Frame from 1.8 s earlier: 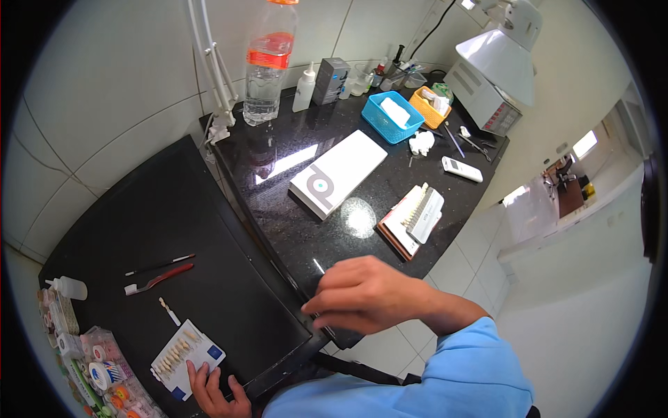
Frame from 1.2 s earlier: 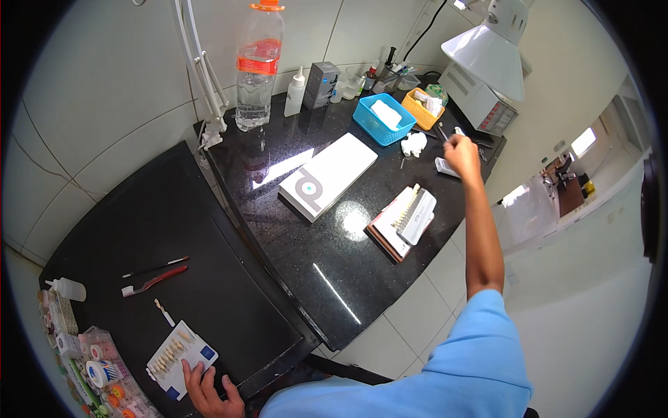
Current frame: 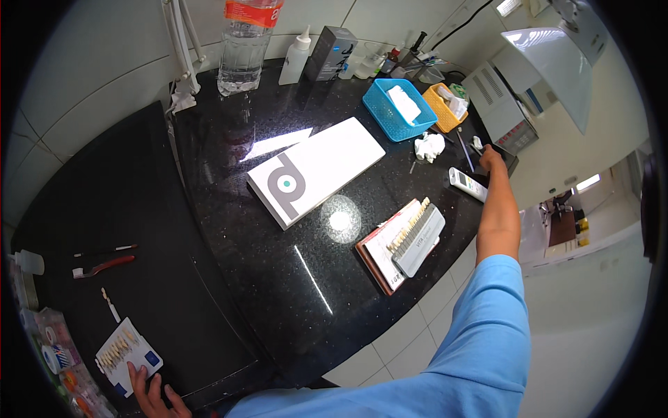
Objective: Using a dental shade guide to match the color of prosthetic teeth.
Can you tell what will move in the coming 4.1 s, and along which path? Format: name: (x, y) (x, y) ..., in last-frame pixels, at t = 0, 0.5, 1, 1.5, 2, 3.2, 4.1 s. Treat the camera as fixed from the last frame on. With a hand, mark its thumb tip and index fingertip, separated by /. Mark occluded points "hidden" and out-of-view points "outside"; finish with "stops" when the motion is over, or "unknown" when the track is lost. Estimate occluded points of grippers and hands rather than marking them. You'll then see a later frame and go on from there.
metal scalpel: (476, 149) hidden hidden hidden (142, 287) (166, 338) (165, 337)
tooth shade tabs with metal stems: hidden hidden (137, 325) (136, 328) (163, 350) (164, 377) hidden
left hand: (163, 382)/(152, 372) (183, 380)/(174, 367) (183, 374)/(172, 365) (190, 374)/(172, 355) (197, 378)/(179, 365) (185, 385)/(131, 372) unknown
right hand: (483, 161)/(482, 148) (395, 139)/(396, 136) (473, 118)/(475, 109) (493, 143)/(493, 129) (123, 276)/(133, 271) (177, 330)/(160, 339) (180, 330)/(161, 339)

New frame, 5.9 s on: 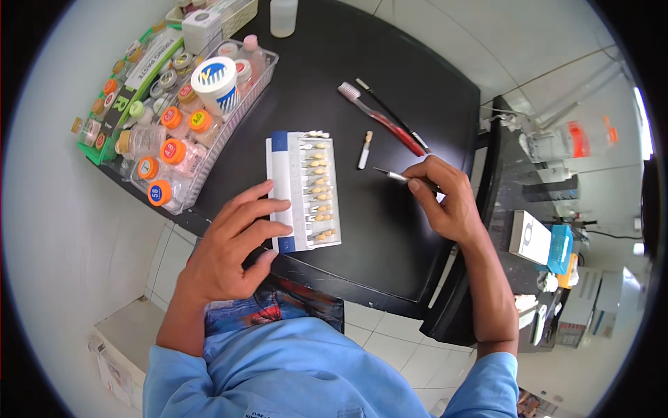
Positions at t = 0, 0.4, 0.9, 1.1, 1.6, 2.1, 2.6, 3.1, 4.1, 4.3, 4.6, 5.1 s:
metal scalpel: (409, 181) (547, 256) (529, 322) (531, 312) (536, 321) stops
tooth shade tabs with metal stems: (322, 236) (320, 226) (341, 199) (341, 197) (355, 200) (351, 200) (351, 201) (352, 198) (349, 202) (350, 200) (351, 200) (353, 194)
left hand: (270, 255)/(285, 227) (260, 244)/(277, 223) (298, 239)/(308, 219) (298, 239)/(309, 219) (319, 250)/(328, 228) (322, 247)/(331, 228) (324, 248)/(334, 226) (322, 251)/(332, 230) (319, 252)/(329, 230) (318, 253)/(329, 231) (317, 256)/(327, 234) (316, 255)/(325, 236)
right hand: (413, 182)/(409, 177) (543, 280)/(548, 266) (524, 328)/(529, 324) (528, 318)/(533, 315) (542, 326)/(542, 325) (523, 245)/(523, 228) (356, 206)/(366, 189) (355, 212)/(367, 193) (367, 185)/(374, 173) (355, 209)/(366, 184) (353, 212)/(361, 189) (355, 200)/(363, 184)

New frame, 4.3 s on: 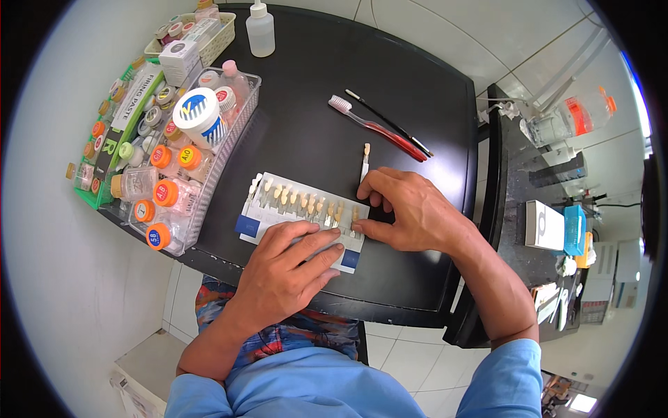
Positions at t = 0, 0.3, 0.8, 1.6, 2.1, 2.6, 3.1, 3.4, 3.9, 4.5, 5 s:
white and blue dental shade guide holder: (303, 222) (303, 222) (301, 222) (300, 217) (301, 218) (303, 209) (302, 210) (302, 210) (304, 210) (308, 209) (300, 209)
red toothbrush: (378, 127) (378, 127) (378, 127) (377, 127) (388, 110) (376, 249) (365, 253) (369, 251) (385, 245) (388, 253) (371, 250)
tooth shade tabs with metal stems: (355, 219) (356, 219) (358, 212) (388, 185) stops
left hand: (330, 276)/(337, 253) (329, 279)/(336, 256) (328, 279)/(334, 259) (331, 270)/(335, 248) (336, 281)/(326, 261) (295, 280)/(299, 263) (304, 279)/(298, 261) stops
right hand: (362, 226)/(370, 199) (361, 230)/(365, 205) (360, 218)/(367, 200) (395, 163)/(399, 149) (400, 132)/(401, 128) (406, 247)/(377, 240) (416, 249)/(375, 241) (419, 254)/(380, 245) (424, 249)/(383, 240) (425, 254)/(384, 244) (419, 252)/(377, 242)

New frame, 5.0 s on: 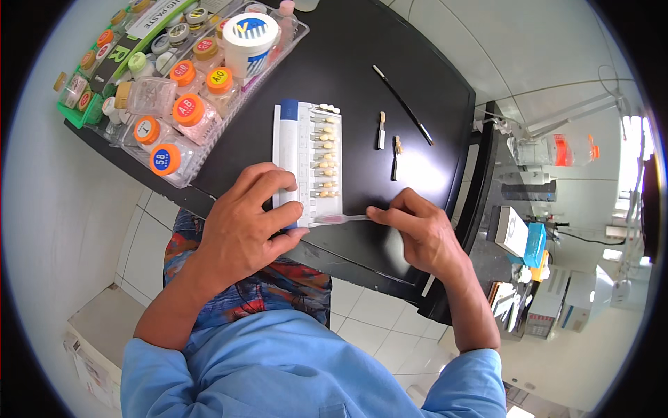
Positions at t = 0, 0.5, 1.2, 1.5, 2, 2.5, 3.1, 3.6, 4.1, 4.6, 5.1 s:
white and blue dental shade guide holder: (308, 164) (307, 165) (313, 164) (309, 167) (310, 164) (283, 160) (308, 164) (312, 161) (316, 150) (322, 151) (326, 153)
metal scalpel: (511, 306) (511, 306) (511, 306) (511, 306) (511, 306) (511, 306) (514, 307) (521, 198) (366, 152) (342, 195) (332, 197)
red toothbrush: (369, 217) (363, 219) (391, 218) (395, 227) (404, 219) (402, 219) (402, 219) (402, 219) (402, 219) hidden hidden
left hand: (297, 233)/(295, 215) (298, 234)/(295, 215) (298, 233)/(298, 214) (295, 235)/(294, 216) (288, 230)/(288, 210) (258, 220)/(259, 202) (291, 231)/(291, 207) (292, 229)/(292, 207) (267, 199)/(284, 179) (305, 218)/(289, 179) (302, 217)/(294, 178)
right hand: (406, 229)/(373, 212) (403, 227)/(371, 212) (412, 225)/(386, 214) (414, 232)/(395, 222) (414, 227)/(409, 215) (524, 304)/(526, 303) (509, 319)/(508, 322) (497, 242)/(508, 197) (380, 171)/(361, 159) (361, 207)/(339, 186) (352, 213)/(331, 188)

